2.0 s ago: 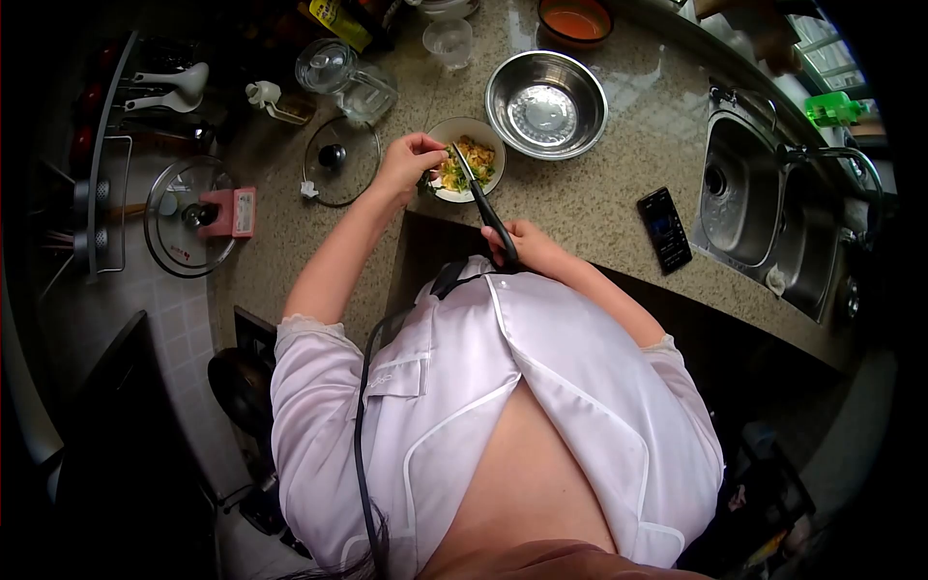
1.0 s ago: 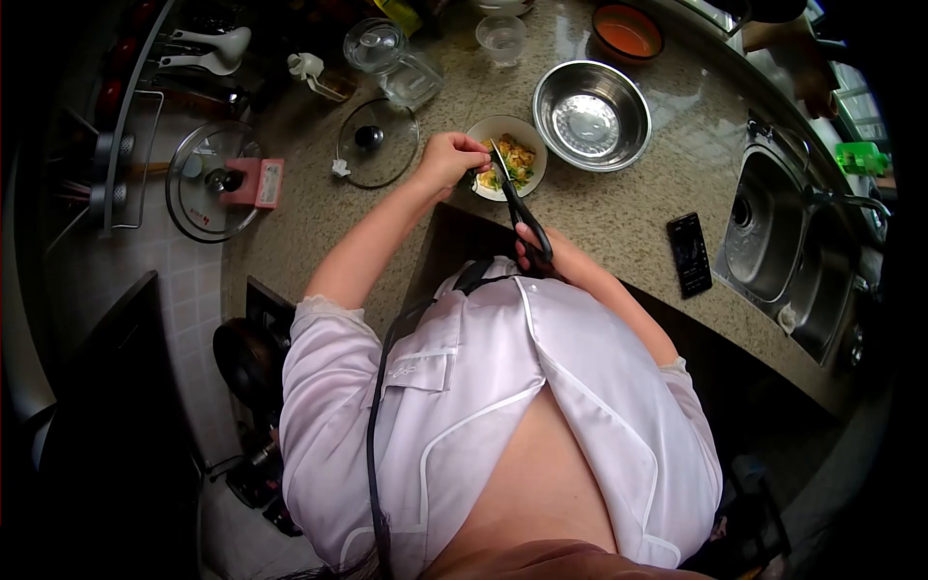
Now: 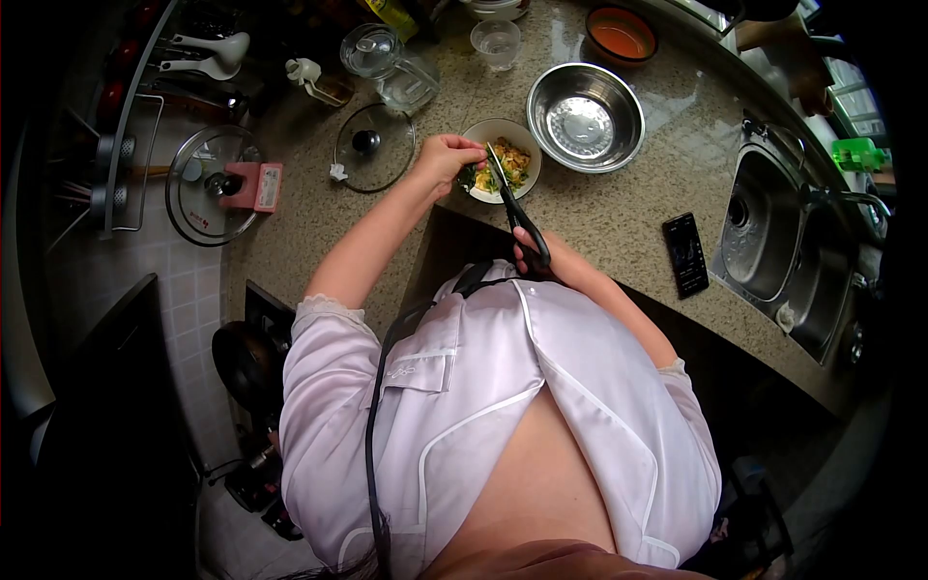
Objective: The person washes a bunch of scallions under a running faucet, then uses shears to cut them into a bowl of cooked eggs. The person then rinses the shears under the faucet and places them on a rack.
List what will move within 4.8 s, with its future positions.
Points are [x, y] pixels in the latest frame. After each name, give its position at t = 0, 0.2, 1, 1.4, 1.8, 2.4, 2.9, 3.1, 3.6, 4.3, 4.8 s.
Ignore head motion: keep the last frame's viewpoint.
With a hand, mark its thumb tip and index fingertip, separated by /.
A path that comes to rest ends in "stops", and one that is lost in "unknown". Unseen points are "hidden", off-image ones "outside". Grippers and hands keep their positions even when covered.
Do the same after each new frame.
left hand: [483, 154]/[480, 150] [485, 159]/[483, 155] [486, 162]/[485, 154] [492, 161]/[490, 154] [493, 172]/[492, 162] [491, 166]/[487, 159] [487, 152]/[485, 149] [492, 156]/[490, 154] [492, 169]/[491, 159] [487, 157]/[485, 154] [497, 168]/[492, 159]

